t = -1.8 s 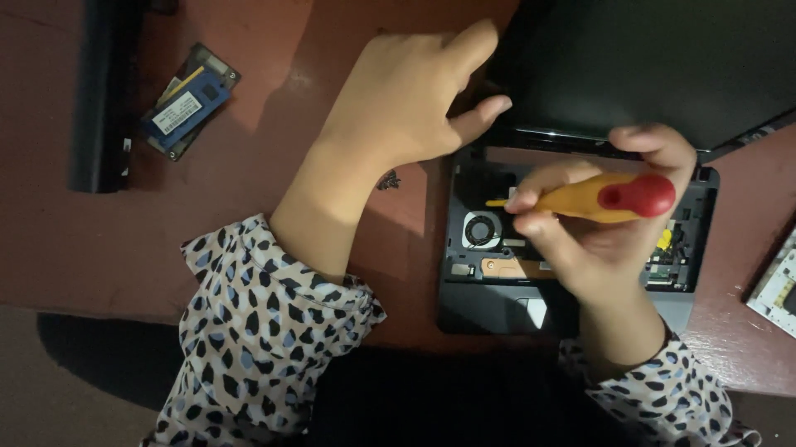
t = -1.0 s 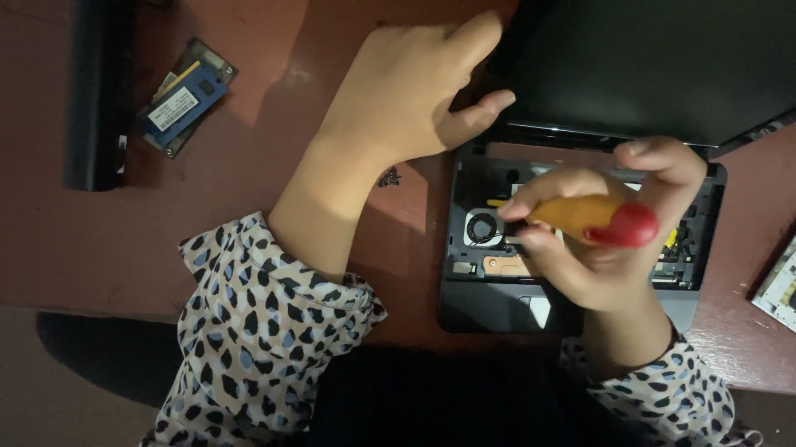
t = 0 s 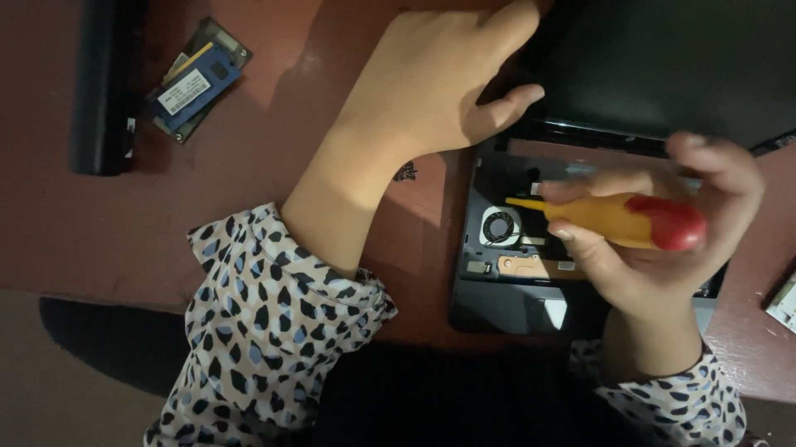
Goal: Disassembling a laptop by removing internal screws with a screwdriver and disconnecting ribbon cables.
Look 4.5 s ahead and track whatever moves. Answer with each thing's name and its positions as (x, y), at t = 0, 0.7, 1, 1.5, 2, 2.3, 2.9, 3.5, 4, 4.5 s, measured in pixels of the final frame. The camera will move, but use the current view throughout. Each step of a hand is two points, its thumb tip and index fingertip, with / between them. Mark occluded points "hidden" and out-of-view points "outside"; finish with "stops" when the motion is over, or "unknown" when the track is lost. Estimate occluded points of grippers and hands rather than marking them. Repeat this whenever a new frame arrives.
yellow screwdriver with red cap: (604, 216) (607, 202) (589, 228) (625, 198) (595, 219) (625, 202) outside outside outside outside
small black screw: hidden hidden hidden hidden hidden hidden hidden hidden (400, 160) (580, 299)
left hand: (531, 87)/(523, 31) (534, 87)/(525, 33) (536, 89)/(526, 25) (533, 88)/(503, 55) (421, 153)/(428, 139) (415, 165)/(434, 157) (409, 154)/(415, 150) (407, 164)/(413, 149) (388, 159)/(389, 159) (570, 304)/(576, 296)
right hand: (556, 230)/(679, 154) (569, 221)/(675, 135) (521, 242)/(638, 177) (556, 213)/(659, 149) (550, 235)/(632, 174) (562, 227)/(655, 164) outside (785, 304)/outside (778, 300)/outside outside

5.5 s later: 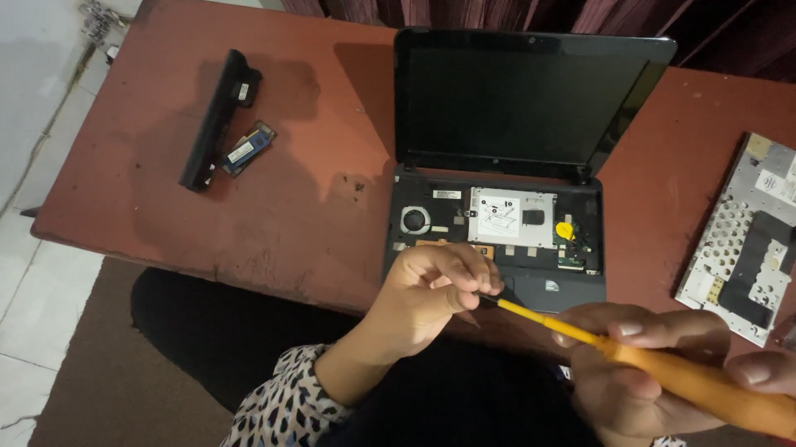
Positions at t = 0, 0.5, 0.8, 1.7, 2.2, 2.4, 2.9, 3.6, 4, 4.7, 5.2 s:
yellow screwdriver with red cap: (659, 366) (636, 358) (599, 270) (499, 171) (476, 166) (477, 163) (485, 161) (490, 169) (481, 164) (479, 169) (490, 161)
small black screw: (480, 294) (481, 282) (467, 233) (442, 190) hidden hidden hidden hidden hidden hidden hidden
left hand: (476, 301)/(468, 287) (482, 284)/(480, 279) (473, 247)/(467, 201) (468, 248)/(442, 209) (466, 245)/(445, 209) (469, 245)/(447, 211) (470, 247)/(455, 213) (469, 250)/(455, 216) (467, 248)/(455, 216) (467, 249)/(453, 215) (470, 253)/(460, 225)
right hand: (645, 376)/(740, 358) (607, 369)/(689, 349) (579, 255)/(654, 251) (471, 186)/(506, 151) (462, 179)/(467, 156) (465, 178)/(466, 148) (457, 177)/(467, 142) (461, 177)/(493, 142) (473, 179)/(491, 133) (469, 184)/(494, 127) (467, 174)/(493, 137)

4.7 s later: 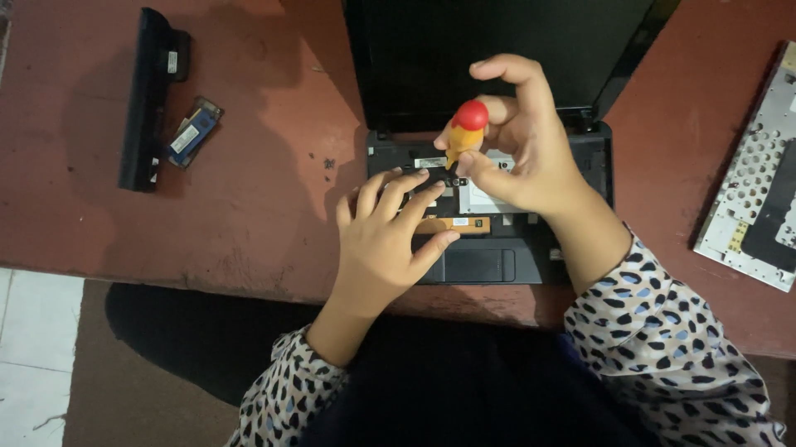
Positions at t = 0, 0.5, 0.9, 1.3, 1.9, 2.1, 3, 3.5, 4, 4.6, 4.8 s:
yellow screwdriver with red cap: (463, 138) (476, 126) (466, 124) (479, 132) (464, 136) (466, 137) (477, 130) (468, 124) (461, 129) (474, 128) (460, 124)
left hand: (457, 229)/(438, 190) (461, 233)/(447, 200) (479, 272)/(444, 205) (481, 265)/(447, 210) stops
right hand: (452, 157)/(476, 81) (448, 145)/(476, 94) (458, 146)/(465, 78) (442, 148)/(472, 98) (444, 160)/(465, 103) (438, 154)/(466, 109) (445, 150)/(484, 92) (443, 153)/(480, 79) (451, 153)/(467, 73) (439, 148)/(483, 81) (452, 152)/(471, 69)

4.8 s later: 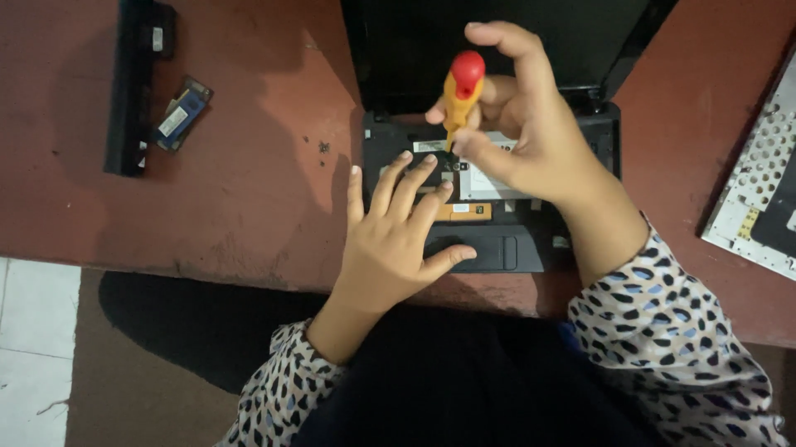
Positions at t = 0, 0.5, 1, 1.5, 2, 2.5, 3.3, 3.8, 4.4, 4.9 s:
yellow screwdriver with red cap: (460, 102) (474, 103) (464, 93) (472, 107) (464, 115) (453, 118) (480, 101) (489, 97) (631, 259) (651, 295)
small black screw: hidden hidden hidden hidden hidden hidden hidden (310, 132) (421, 238) (430, 268)
left hand: (479, 251)/(444, 192) (481, 253)/(444, 191) (481, 253)/(444, 192) (480, 252)/(444, 192) (497, 253)/(445, 196) (497, 250)/(445, 197) (430, 206)/(417, 184) (303, 133)/(304, 128) (421, 242)/(411, 242) (441, 282)/(392, 274)
right hand: (451, 133)/(473, 40) (436, 124)/(478, 68) (450, 121)/(474, 53) (441, 128)/(481, 48) (438, 128)/(479, 76) (446, 143)/(477, 78) (454, 125)/(504, 65) (454, 124)/(517, 63) (595, 250)/(789, 220) (627, 293)/(617, 272)

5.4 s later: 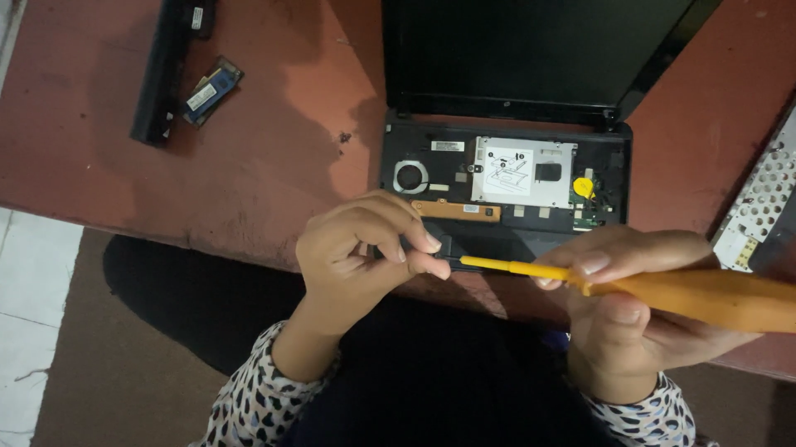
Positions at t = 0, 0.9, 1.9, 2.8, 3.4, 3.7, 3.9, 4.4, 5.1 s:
yellow screwdriver with red cap: (644, 289) (587, 229) (406, 175) (391, 154) (398, 150) (401, 139) (386, 156) (380, 158) (382, 169)
small black screw: (442, 257) (414, 217) (357, 200) hidden hidden hidden hidden hidden hidden
left hand: (448, 270)/(404, 265) (446, 260)/(407, 182) (407, 252)/(368, 191) (424, 293)/(384, 191) (429, 275)/(384, 178) (427, 271)/(384, 180) (426, 271)/(383, 178) (416, 271)/(378, 184) (416, 271)/(377, 185)
right hand: (618, 298)/(763, 287) (555, 219)/(699, 183) (383, 195)/(403, 136) (367, 180)/(365, 113) (372, 178)/(378, 123) (363, 169)/(375, 92) (375, 175)/(363, 111) (353, 169)/(365, 120) (352, 173)/(376, 131)

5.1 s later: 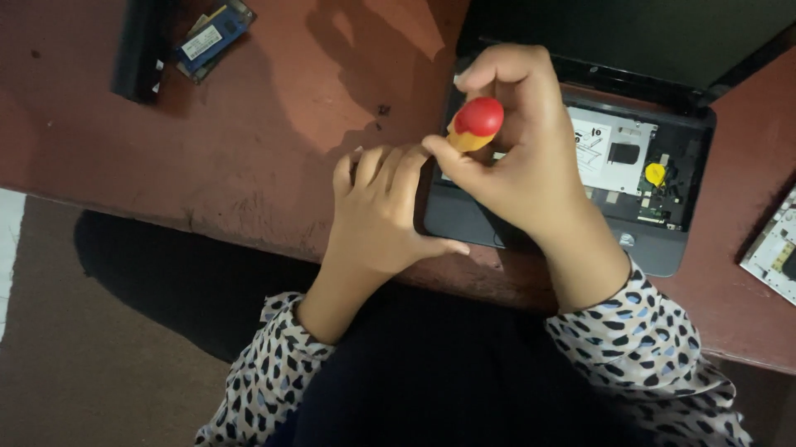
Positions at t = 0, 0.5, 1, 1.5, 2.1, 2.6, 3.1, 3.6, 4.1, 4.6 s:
yellow screwdriver with red cap: (468, 134) (474, 129) (455, 140) (475, 151) (483, 120) (467, 123) (548, 125) (715, 180) (739, 271) (759, 317)
small black screw: hidden hidden hidden hidden hidden hidden hidden (386, 125) (513, 227) (534, 260)
left hand: (473, 254)/(425, 152) (476, 258)/(428, 150) (474, 258)/(424, 152) (474, 258)/(430, 150) (476, 259)/(426, 150) (469, 253)/(430, 149) (406, 164)/(380, 110) (376, 126)/(380, 125) (502, 229)/(503, 221) (530, 268)/(510, 245)
right hand: (424, 137)/(470, 85) (448, 156)/(484, 66) (415, 159)/(449, 86) (443, 178)/(495, 117) (465, 149)/(501, 67) (432, 156)/(486, 99) (494, 143)/(599, 80) (662, 169)/(770, 151) (705, 254)/outside (730, 317)/outside

